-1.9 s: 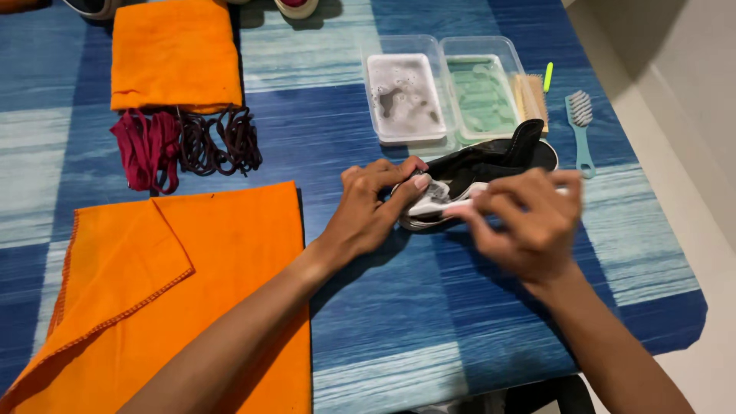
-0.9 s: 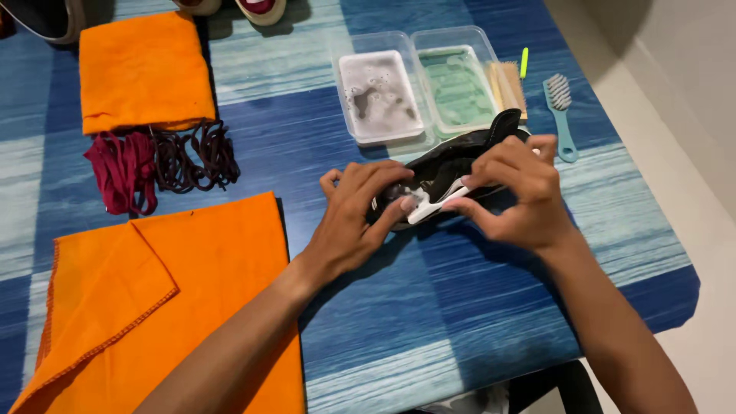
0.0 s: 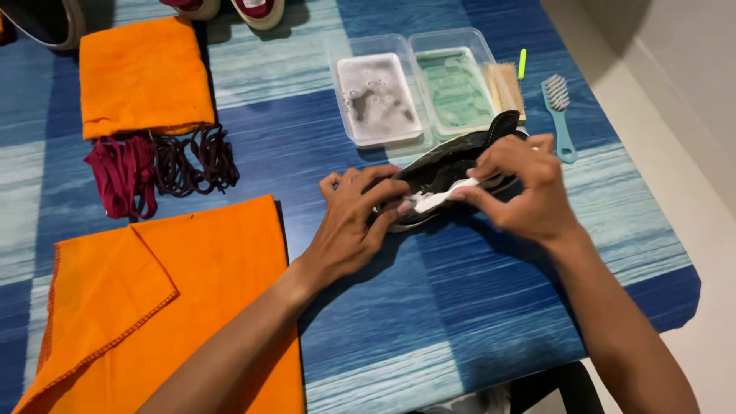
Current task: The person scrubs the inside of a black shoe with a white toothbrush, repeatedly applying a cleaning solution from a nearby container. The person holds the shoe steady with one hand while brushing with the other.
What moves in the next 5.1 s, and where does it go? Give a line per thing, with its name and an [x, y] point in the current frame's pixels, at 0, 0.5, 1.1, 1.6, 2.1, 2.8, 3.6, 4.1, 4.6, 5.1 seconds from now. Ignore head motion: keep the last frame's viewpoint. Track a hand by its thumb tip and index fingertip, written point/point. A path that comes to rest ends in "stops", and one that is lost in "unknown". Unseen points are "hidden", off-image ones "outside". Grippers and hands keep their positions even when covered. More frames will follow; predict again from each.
white toothbrush: [462, 185] [462, 183] [465, 179] [479, 172] [489, 166] [467, 184] [468, 181] [472, 184] stops
right hand: [451, 191]/[477, 181] [457, 185]/[485, 176] [459, 185]/[485, 175] [468, 176]/[495, 169] [476, 170]/[499, 167] [460, 191]/[484, 181] [457, 189]/[485, 183] [464, 189]/[488, 176] [468, 182]/[492, 170] [469, 180]/[496, 173]

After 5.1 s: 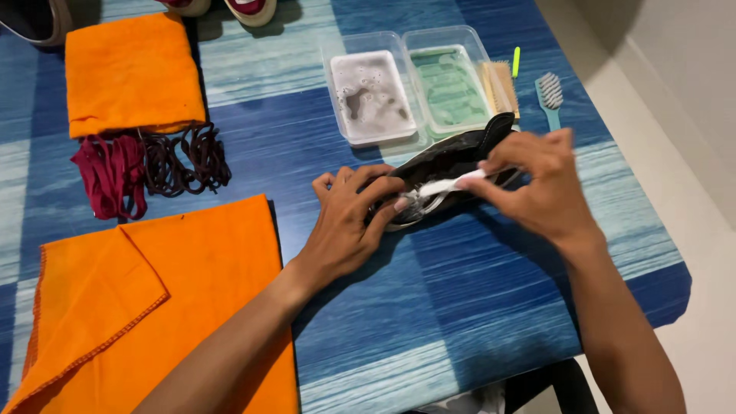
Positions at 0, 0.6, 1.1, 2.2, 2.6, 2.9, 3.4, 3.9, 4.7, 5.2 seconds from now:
white toothbrush: [469, 177] [465, 186] [477, 177] [458, 190] [480, 172] [477, 173] [485, 164] [478, 165] [472, 176] [465, 188]
right hand: [464, 178]/[491, 171] [457, 192]/[480, 180] [460, 186]/[486, 173] [445, 198]/[474, 188] [468, 172]/[498, 172] [464, 174]/[494, 171] [469, 176]/[491, 167] [464, 180]/[486, 173] [458, 177]/[490, 181] [467, 195]/[463, 184]

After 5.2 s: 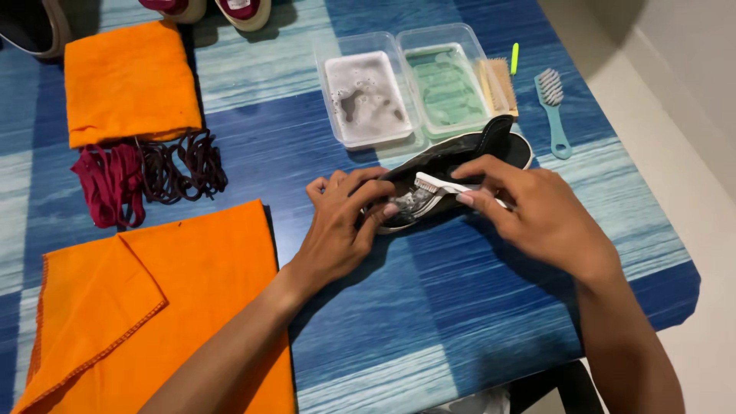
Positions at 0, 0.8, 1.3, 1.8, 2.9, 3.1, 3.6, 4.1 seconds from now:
white toothbrush: [462, 190] [460, 202] [467, 193] [467, 194] [460, 205] [459, 207] [459, 216] [455, 207]
right hand: [465, 197]/[461, 185] [459, 210]/[447, 206] [462, 205]/[449, 199] [467, 201]/[459, 193] [458, 217]/[446, 209] [463, 211]/[455, 204] [461, 221]/[450, 211] [458, 211]/[458, 209]

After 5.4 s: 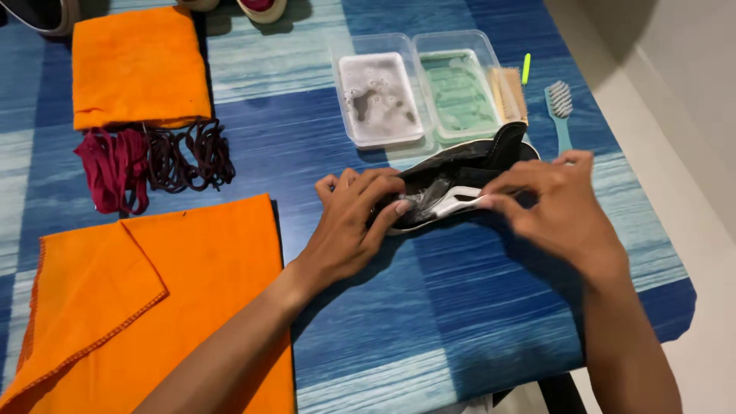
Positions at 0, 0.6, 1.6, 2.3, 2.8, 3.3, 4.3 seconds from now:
white toothbrush: [483, 200] [498, 174] [490, 100] [509, 116] [540, 118] [479, 186] [468, 188]
right hand: [471, 210]/[477, 204] [494, 186]/[492, 177] [498, 111]/[495, 105] [520, 129]/[515, 115] [535, 118]/[541, 106] [471, 180]/[485, 179] [459, 190]/[473, 190]

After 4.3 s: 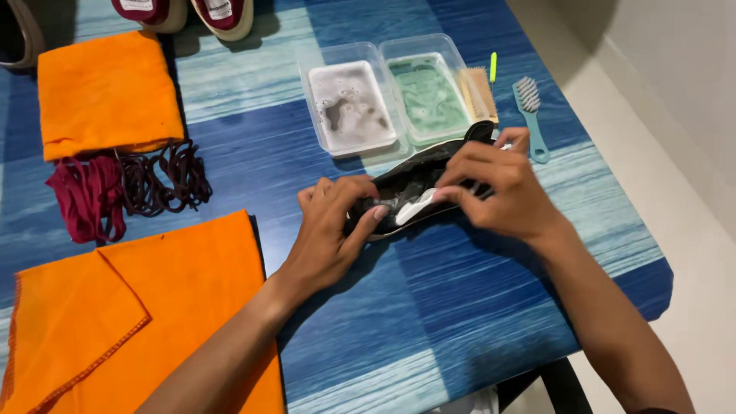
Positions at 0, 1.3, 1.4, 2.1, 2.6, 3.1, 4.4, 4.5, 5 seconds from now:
white toothbrush: [439, 191] [456, 190] [463, 182] [461, 180] [473, 177] [456, 182] [444, 179] [444, 173] [477, 156]
left hand: [383, 212]/[378, 202] [384, 214]/[380, 202] [386, 215]/[380, 202] [385, 213]/[381, 201] [380, 211]/[381, 203] [384, 213]/[379, 201] [397, 230]/[382, 213] [397, 232]/[383, 217] [395, 226]/[380, 211]
right hand: [431, 194]/[444, 192] [450, 195]/[461, 195] [458, 180]/[472, 183] [461, 175]/[473, 179] [462, 179]/[483, 184] [453, 182]/[473, 185] [461, 193]/[449, 188] [459, 194]/[448, 189] [487, 148]/[490, 165]

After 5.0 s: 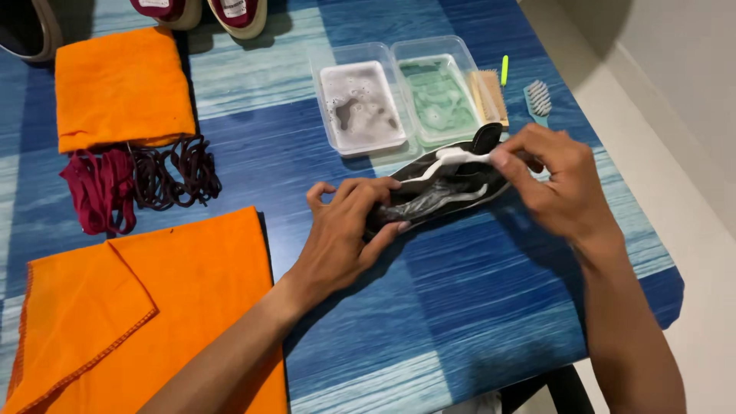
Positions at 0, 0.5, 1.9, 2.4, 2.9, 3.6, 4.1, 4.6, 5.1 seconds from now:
white toothbrush: [488, 159] [472, 174] [472, 181] [470, 186] [467, 188] [468, 178] [481, 172] [472, 180] [470, 194]
right hand: [498, 150]/[501, 168] [471, 179]/[484, 178] [468, 188]/[473, 189] [465, 196]/[478, 203] [468, 186]/[477, 187] [467, 175]/[480, 183] [473, 174]/[485, 179] [470, 180]/[484, 182] [466, 200]/[478, 197]

